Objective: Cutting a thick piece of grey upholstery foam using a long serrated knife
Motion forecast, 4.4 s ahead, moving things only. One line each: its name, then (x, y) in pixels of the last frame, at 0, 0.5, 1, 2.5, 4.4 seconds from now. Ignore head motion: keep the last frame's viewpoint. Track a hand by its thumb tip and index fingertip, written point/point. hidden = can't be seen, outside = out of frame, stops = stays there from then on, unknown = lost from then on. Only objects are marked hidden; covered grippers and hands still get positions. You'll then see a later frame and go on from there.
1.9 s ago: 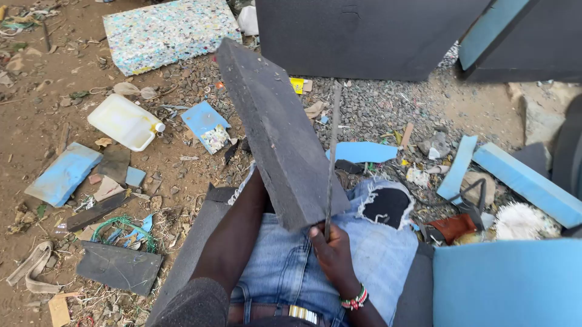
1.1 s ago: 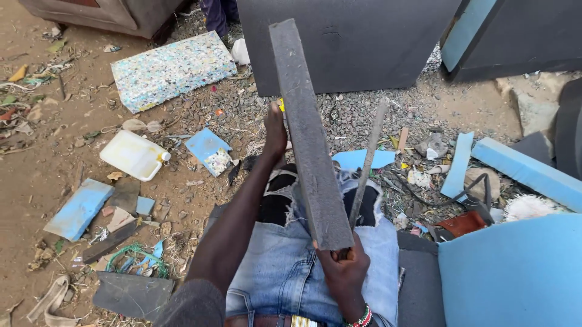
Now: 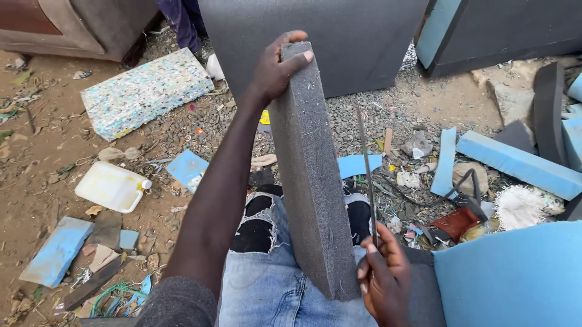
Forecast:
long serrated knife: (368, 177) (327, 111) (308, 87) (303, 85) (301, 126)
left hand: (308, 57)/(306, 43) (268, 54)/(272, 63) (265, 51)/(299, 55) (273, 54)/(297, 60) (326, 58)/(305, 66)
right hand: (372, 247)/(379, 222) (337, 196)/(339, 170) (331, 176)/(333, 141) (324, 158)/(320, 124) (321, 201)/(315, 161)

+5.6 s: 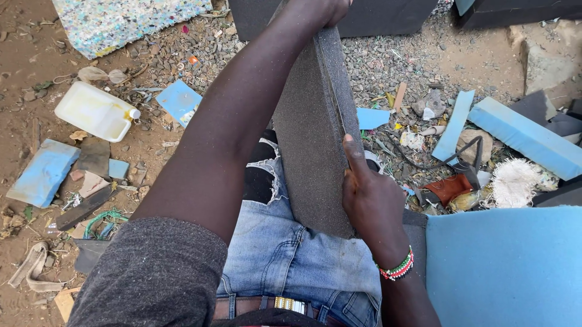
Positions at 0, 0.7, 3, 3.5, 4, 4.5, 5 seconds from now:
thick grey foam slab: hidden (326, 126) (339, 139) (337, 138) (335, 137) (369, 119) (338, 95)
long serrated knife: (333, 91) (343, 109) (370, 204) (366, 234) (362, 280) (453, 233) (450, 196)
right hand: (351, 175)/(345, 136) (346, 193)/(351, 153) (387, 297)/(390, 262) outside/(383, 297) outside (418, 320)/(417, 312) (408, 282)/(404, 277)

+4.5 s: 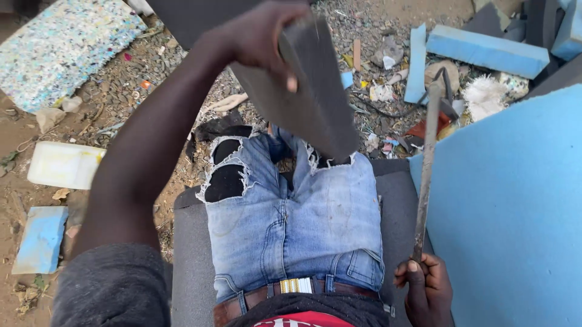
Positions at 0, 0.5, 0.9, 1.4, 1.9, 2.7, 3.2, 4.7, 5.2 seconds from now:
thick grey foam slab: (305, 91) (275, 77) (315, 103) (309, 112) (309, 110) (319, 108) (315, 110) (324, 107) (325, 104)
long serrated knife: (426, 173) (407, 139) (363, 49) (315, 4) outside (331, 16) (326, 5) (353, 94) (357, 121)
left hand: (292, 87)/(306, 37) outside/(263, 12) (311, 42)/(323, 51) (313, 50)/(313, 47) (321, 40)/(317, 42) (336, 40)/(327, 48) (335, 38)/(328, 46) (338, 37)/(321, 55) (340, 36)/(321, 52)
right hand: (415, 264)/(413, 257) (392, 233)/(388, 229) (375, 151)/(381, 118) (343, 92)/(333, 57) (343, 69)/(331, 36) (359, 96)/(348, 66) (356, 85)/(347, 57) (364, 167)/(362, 138) (365, 193)/(366, 163)

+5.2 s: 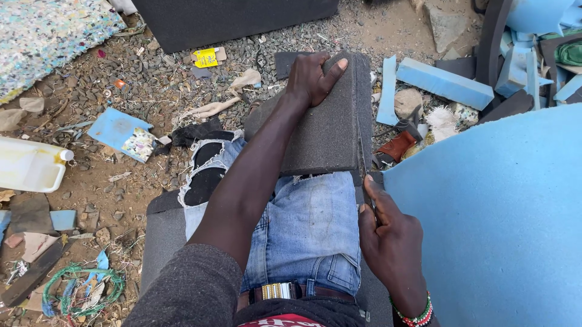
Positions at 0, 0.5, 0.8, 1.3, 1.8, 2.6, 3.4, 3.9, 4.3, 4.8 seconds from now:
thick grey foam slab: (323, 123) (327, 124) (326, 118) (308, 99) (213, 22) (201, 98) (262, 110) (261, 120) stops
long serrated knife: (360, 141) (359, 163) (360, 182) (404, 156) (438, 136) (238, 69) (301, 42) outside outside outside
left hand: (344, 62)/(322, 74) (343, 59)/(321, 75) (338, 52)/(316, 69) (303, 27)/(293, 51) outside (121, 30)/(161, 57) outside outside outside outside
right hand: (366, 209)/(367, 181) (368, 241)/(371, 208) (367, 259)/(372, 226) unknown

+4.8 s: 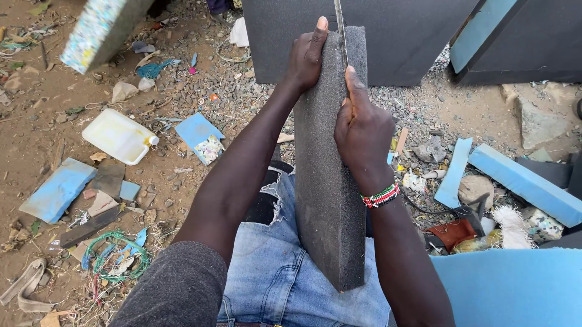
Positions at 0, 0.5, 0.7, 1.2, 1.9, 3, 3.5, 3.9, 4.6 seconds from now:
thick grey foam slab: (327, 163) (325, 160) (323, 160) (322, 159) (322, 152) hidden hidden hidden (325, 156)
long serrated knife: (342, 36) (335, 51) (333, 59) (330, 72) (329, 100) (339, 152) (344, 183) (345, 167) (338, 147)
left hand: (323, 24)/(316, 53) (316, 25)/(307, 52) (315, 25)/(305, 52) (312, 25)/(303, 54) (308, 28)/(297, 52) unknown
right hand: (349, 99)/(349, 68) (343, 119)/(342, 91) (344, 132)/(343, 104) (343, 156)/(344, 128) (344, 187)/(344, 161) (350, 235)/(351, 209) (352, 260)/(355, 235) (349, 247)/(352, 220) (350, 211)/(347, 188)

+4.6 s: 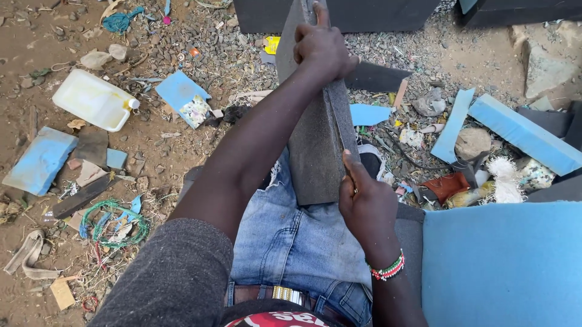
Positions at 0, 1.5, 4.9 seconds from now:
thick grey foam slab: (318, 118) (328, 130) (344, 113)
long serrated knife: (333, 109) (350, 171) hidden
left hand: (361, 58)/(322, 38) (355, 62)/(330, 47) (346, 51)/(353, 48)
right hand: (347, 180)/(344, 155) (367, 248)/(365, 215) unknown

